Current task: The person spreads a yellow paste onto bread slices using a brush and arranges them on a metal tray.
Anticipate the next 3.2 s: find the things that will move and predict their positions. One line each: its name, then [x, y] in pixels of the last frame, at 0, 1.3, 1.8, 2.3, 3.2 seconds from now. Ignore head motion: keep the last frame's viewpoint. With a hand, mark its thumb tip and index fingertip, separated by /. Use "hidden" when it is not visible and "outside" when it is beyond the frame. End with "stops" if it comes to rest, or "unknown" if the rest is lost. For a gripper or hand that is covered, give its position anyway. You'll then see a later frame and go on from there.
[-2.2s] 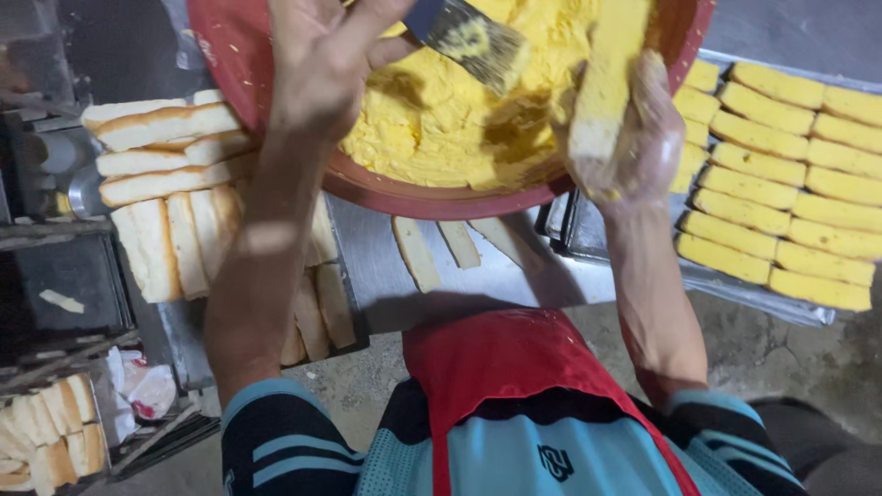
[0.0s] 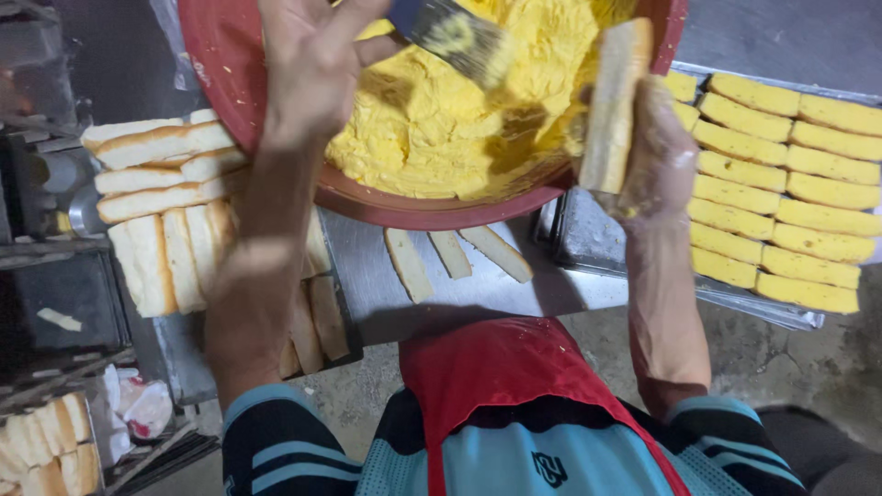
blue-handled brush: [420, 17] [531, 159] [525, 99] [519, 32] [524, 53]
long bread slice: [615, 106] [612, 94] [575, 129] [579, 133] [685, 177]
left hand: outside [555, 196]/[559, 178] unknown
right hand: [656, 90]/[617, 65] [657, 62]/[602, 52] [606, 103]/[560, 86] [616, 95]/[568, 91] [652, 206]/[667, 142]

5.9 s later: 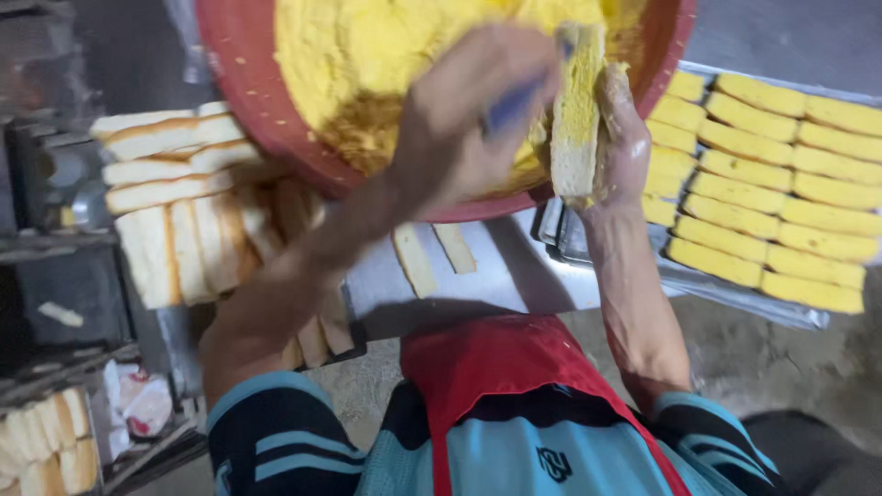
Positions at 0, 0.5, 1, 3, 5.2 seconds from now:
blue-handled brush: [526, 94] [484, 66] [443, 40] [399, 13] outside
long bread slice: [576, 110] [603, 121] [586, 108] [616, 129] [639, 115]
right hand: [617, 68]/[569, 48] [655, 82]/[594, 67] [633, 73]/[583, 46] [661, 88]/[620, 70] [677, 101]/[641, 88]

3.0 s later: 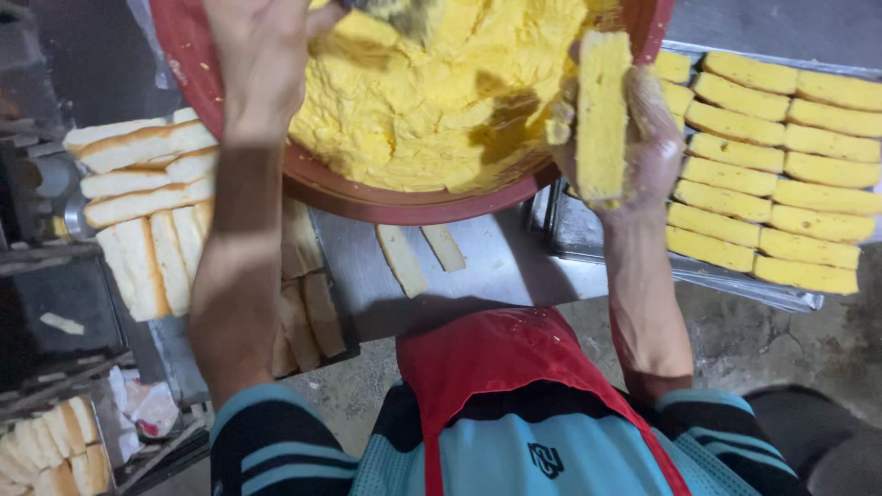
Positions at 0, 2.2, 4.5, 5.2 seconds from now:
blue-handled brush: [369, 6] outside hidden [406, 89]
long bread slice: [602, 116] [625, 98] [628, 140] [590, 203]
right hand: [650, 68]/[606, 51] [667, 81]/[629, 69] [670, 122]/[638, 89] [600, 223]/[620, 161]

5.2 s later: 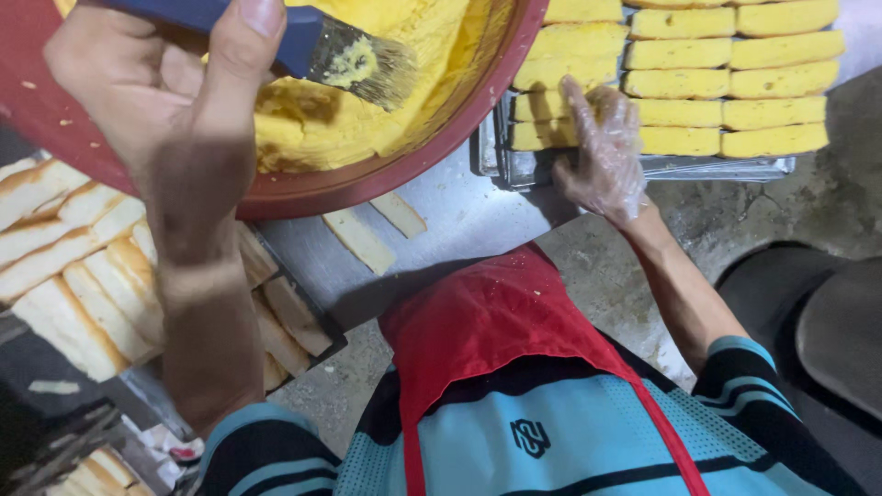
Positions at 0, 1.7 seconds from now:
blue-handled brush: [283, 37] outside
long bread slice: [398, 214] [519, 57]
left hand: outside/[259, 23] outside
right hand: [567, 154]/[574, 79] [565, 15]/[517, 8]

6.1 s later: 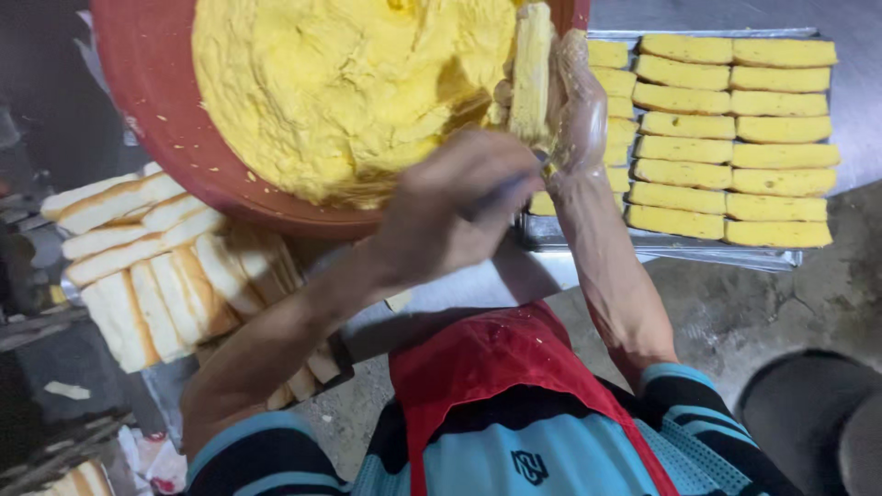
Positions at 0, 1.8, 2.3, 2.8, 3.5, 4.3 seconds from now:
blue-handled brush: [510, 189] [365, 64] [491, 151] [354, 38] [458, 42] [473, 172]
long bread slice: [532, 74] [493, 122] [525, 72] [496, 105] [537, 110] [624, 227]
left hand: [529, 179]/[532, 151] [395, 90]/[394, 65] [512, 149]/[508, 121] [355, 35]/[360, 35] [503, 82]/[506, 60] [485, 176]/[478, 171]
right hand: [581, 35]/[528, 29] [537, 92]/[498, 70] [550, 68]/[530, 27] [518, 79]/[496, 33] [551, 83]/[523, 46] [627, 238]/[661, 210]

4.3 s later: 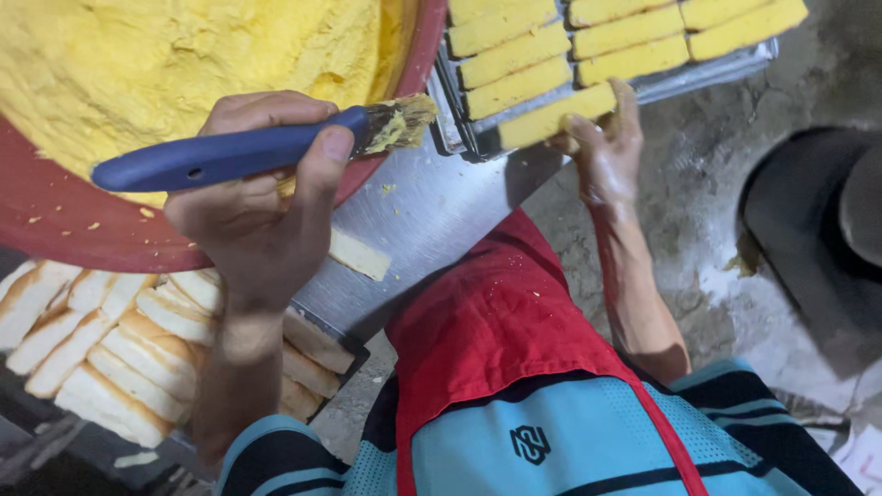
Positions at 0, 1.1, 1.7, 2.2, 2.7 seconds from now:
blue-handled brush: [296, 143] [52, 149] [191, 125] stops
long bread slice: [557, 117] [485, 127] stops
metal baking tray: [613, 28] [613, 28] [613, 28] outside outside
left hand: [337, 131]/[320, 131] [113, 122]/[83, 105] [385, 284]/[391, 259] [370, 174]/[361, 159] [374, 170]/[377, 172]
right hand: [574, 121]/[604, 73] outside [829, 29]/outside [739, 27]/outside [710, 50]/[709, 27]

